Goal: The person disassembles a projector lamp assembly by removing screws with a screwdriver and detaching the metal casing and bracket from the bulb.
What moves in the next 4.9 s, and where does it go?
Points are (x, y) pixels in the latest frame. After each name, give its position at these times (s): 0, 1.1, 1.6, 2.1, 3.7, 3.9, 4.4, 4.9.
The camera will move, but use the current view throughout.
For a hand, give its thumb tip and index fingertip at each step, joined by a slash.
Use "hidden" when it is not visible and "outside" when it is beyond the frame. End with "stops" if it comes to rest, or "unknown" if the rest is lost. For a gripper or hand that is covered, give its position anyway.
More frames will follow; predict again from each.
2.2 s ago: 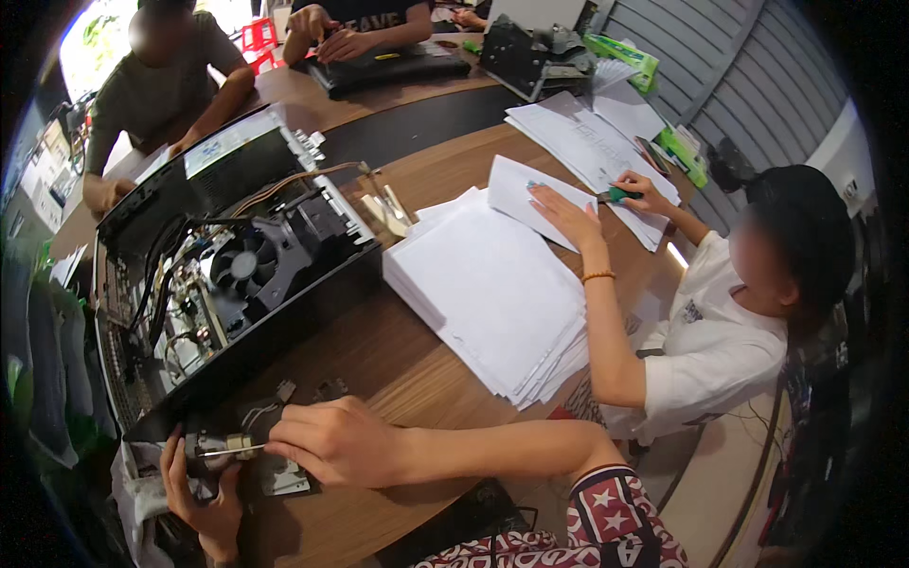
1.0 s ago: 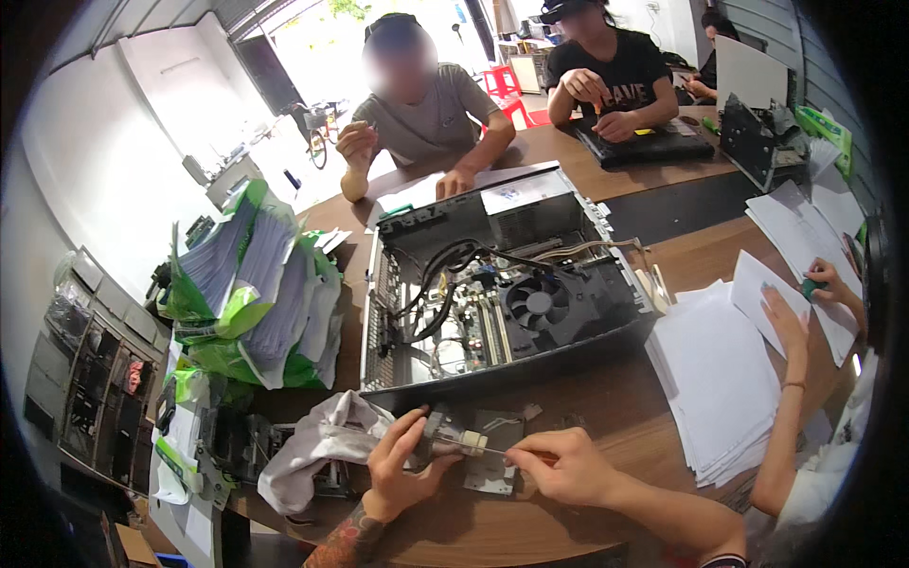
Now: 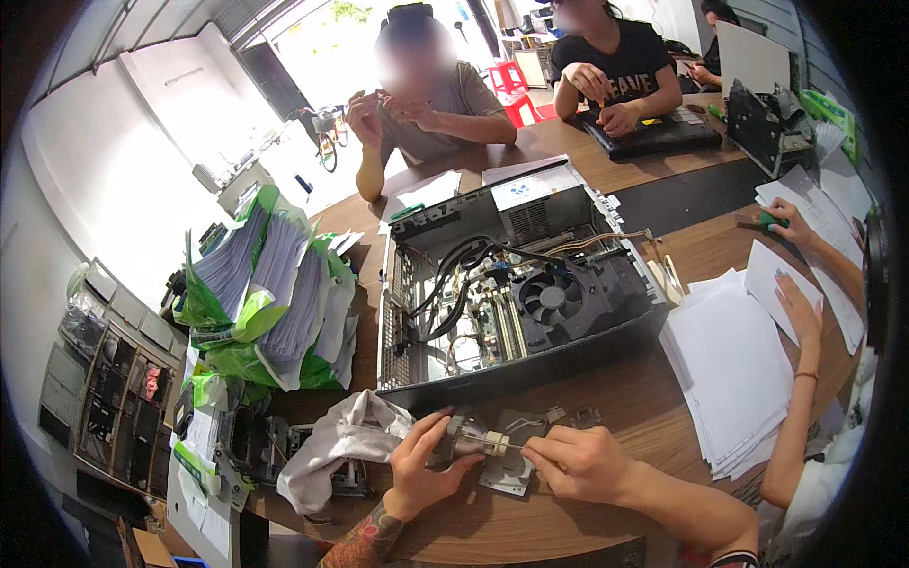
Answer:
yellow-handled screwdriver: (518, 447) (516, 454) (523, 453) (515, 459) (518, 449) (512, 452) (597, 443) (668, 494)
right hand: (529, 458)/(533, 451) (524, 461)/(523, 457) (518, 463)/(528, 458) (519, 471)/(531, 468) (526, 459)/(535, 456) (520, 457)/(523, 466) (601, 468)/(606, 450) (670, 505)/(675, 493)

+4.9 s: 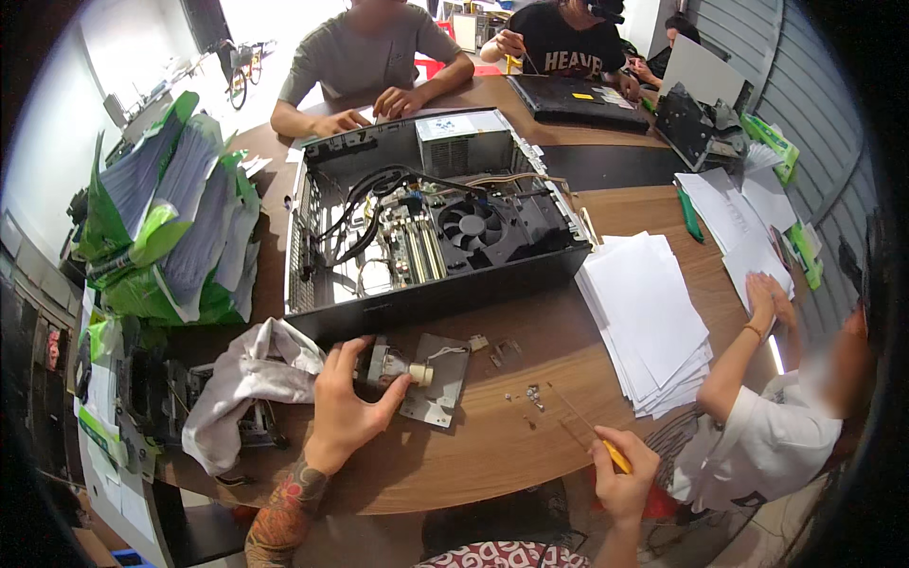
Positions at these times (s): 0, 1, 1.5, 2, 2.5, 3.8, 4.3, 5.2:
yellow-handled screwdriver: (594, 432) (580, 430) (579, 432) (574, 417) (465, 354) (481, 375) stops
projector lamp assembly with metal bracket: (403, 371) (400, 376) (399, 375) (410, 380) (400, 381) (374, 399) stops
left hand: (402, 380)/(371, 343) (393, 385)/(363, 348) (393, 386)/(365, 350) (406, 391)/(374, 353) (384, 381)/(376, 345) (358, 373)/(387, 370) stops
right hand: (597, 443)/(601, 431) (583, 433)/(590, 427) (583, 437)/(589, 431) (577, 421)/(583, 416) (481, 358)/(479, 346) (495, 374)/(490, 366) (496, 378)/(492, 369) (498, 381)/(492, 371)

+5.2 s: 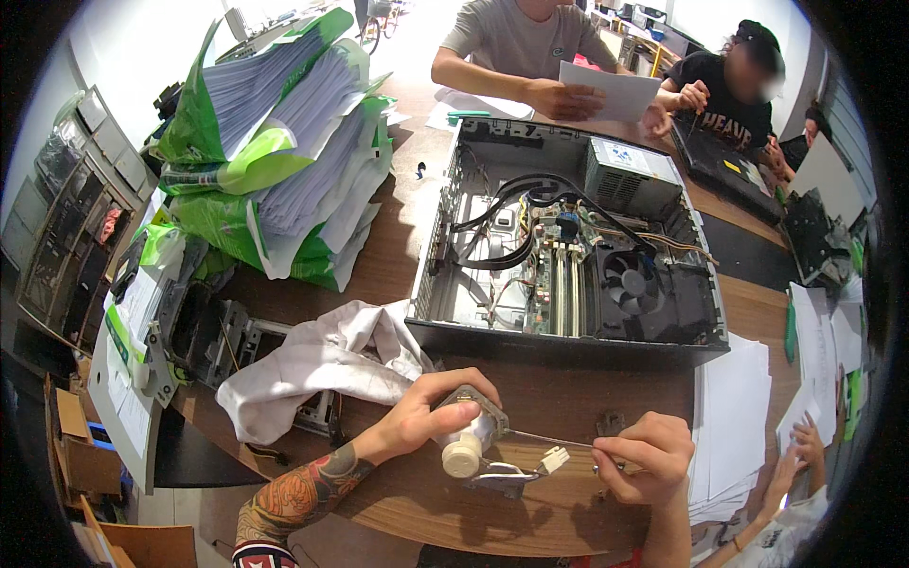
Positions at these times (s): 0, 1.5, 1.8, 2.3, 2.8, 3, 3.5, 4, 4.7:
yellow-handled screwdriver: (588, 446) (585, 448) (593, 439) (588, 436) (578, 446) (573, 445) (573, 445) (570, 447) (603, 460)
projector lamp assembly with metal bracket: (473, 437) (469, 438) (472, 447) (487, 462) (484, 466) stops
left hand: (475, 409)/(494, 407) (472, 412)/(491, 413) (480, 433)/(496, 416) (484, 462)/(500, 417) (490, 435)/(489, 414) (491, 431)/(489, 417) (486, 421)/(495, 408) (484, 430)/(497, 413) (486, 462)/(492, 416)
right hand: (598, 451)/(602, 444) (595, 454)/(599, 448) (600, 445)/(605, 438) (596, 441)/(603, 435) (584, 453)/(593, 445) (579, 453)/(588, 447) (579, 452)/(589, 446) (573, 455)/(584, 449) (604, 468)/(616, 463)

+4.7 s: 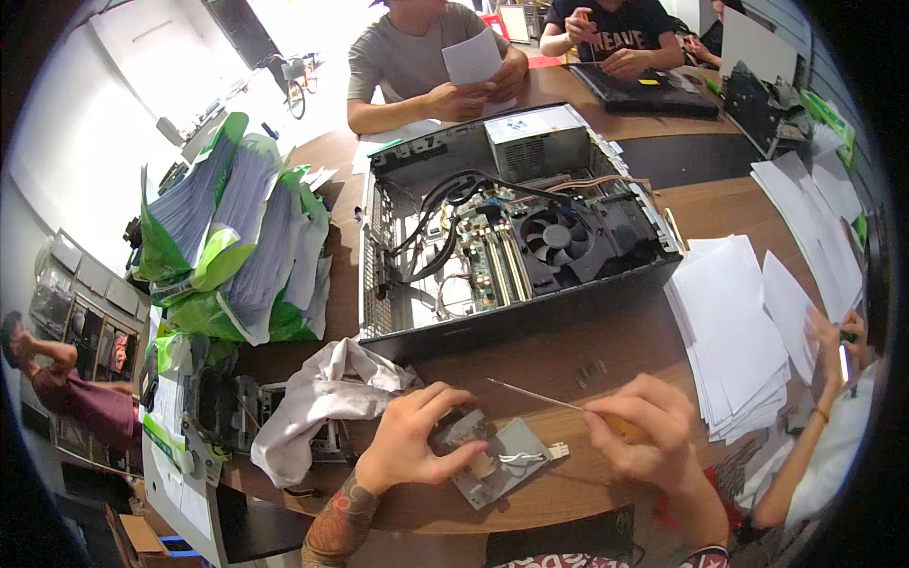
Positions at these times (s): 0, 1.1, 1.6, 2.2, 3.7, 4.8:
yellow-handled screwdriver: (582, 410) (555, 478) (555, 477) (549, 481) (561, 473) (570, 474)
left hand: (481, 444)/(472, 401) (480, 444)/(474, 408) (483, 446)/(475, 409) (482, 451)/(474, 410) (494, 454)/(487, 418) (493, 448)/(483, 410)
right hand: (589, 418)/(594, 410) (546, 477)/(556, 470) (546, 479)/(556, 470) (548, 485)/(556, 480) (564, 485)/(567, 478) (563, 479)/(574, 470)

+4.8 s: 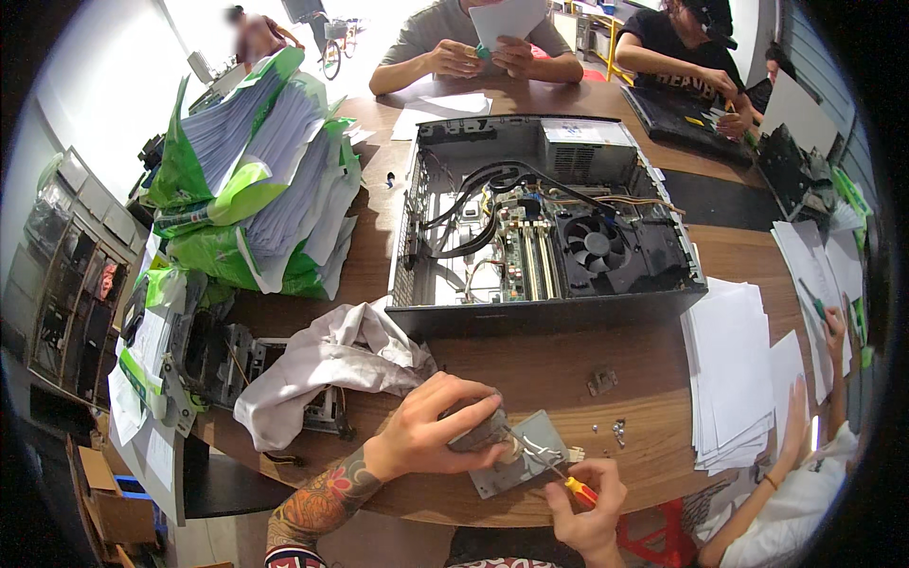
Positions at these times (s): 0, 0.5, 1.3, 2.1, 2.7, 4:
yellow-handled screwdriver: (564, 479) (567, 477) (559, 481) (564, 481) (564, 479) (552, 496)
right hand: (556, 482)/(568, 475) (570, 472)/(571, 475) (562, 489)/(569, 488) (558, 479)/(565, 477) (557, 480)/(567, 475) (538, 493)/(552, 492)

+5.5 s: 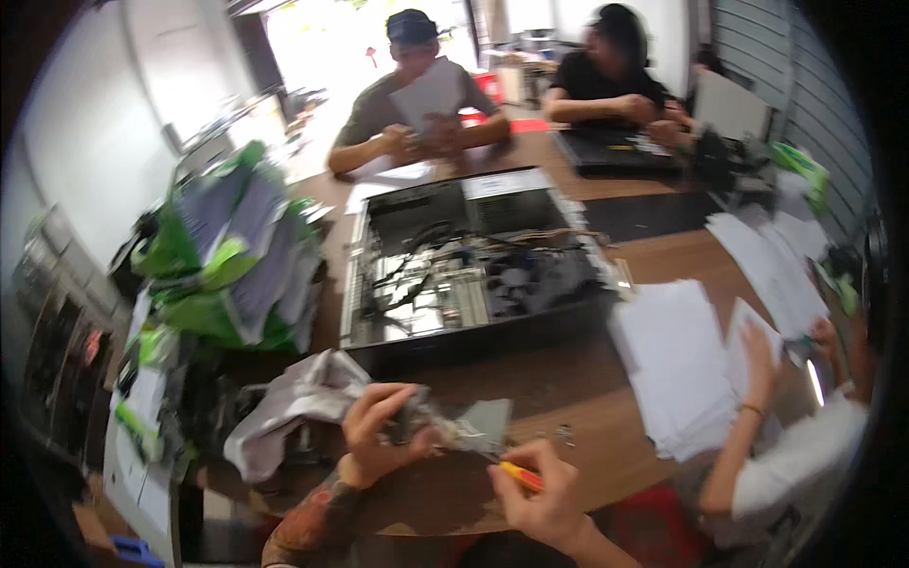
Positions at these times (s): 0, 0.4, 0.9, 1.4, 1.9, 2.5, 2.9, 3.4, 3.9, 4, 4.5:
yellow-handled screwdriver: (503, 466) (491, 463) (492, 456) (510, 480) (485, 476) (493, 483) (505, 493) (494, 474) (492, 469) (494, 469) (528, 467)
projector lamp assembly with metal bracket: (438, 423) (419, 428) (427, 432) (438, 434) (435, 436) (440, 443) (443, 443) (442, 441) (445, 431) stops
left hand: (427, 427)/(409, 391) (425, 433)/(404, 391) (434, 435)/(413, 395) (438, 443)/(421, 402) (433, 447)/(421, 407) (440, 456)/(433, 415) (443, 453)/(433, 412) (442, 453)/(437, 410) (451, 452)/(445, 399) (454, 452)/(447, 401) (459, 452)/(435, 398)
right hand: (489, 470)/(504, 460) (497, 459)/(492, 474) (502, 466)/(502, 457) (495, 479)/(506, 472) (490, 482)/(486, 479) (498, 485)/(494, 487) (488, 489)/(493, 483) (499, 475)/(489, 492) (501, 471)/(490, 489) (504, 470)/(493, 490) (524, 472)/(521, 483)

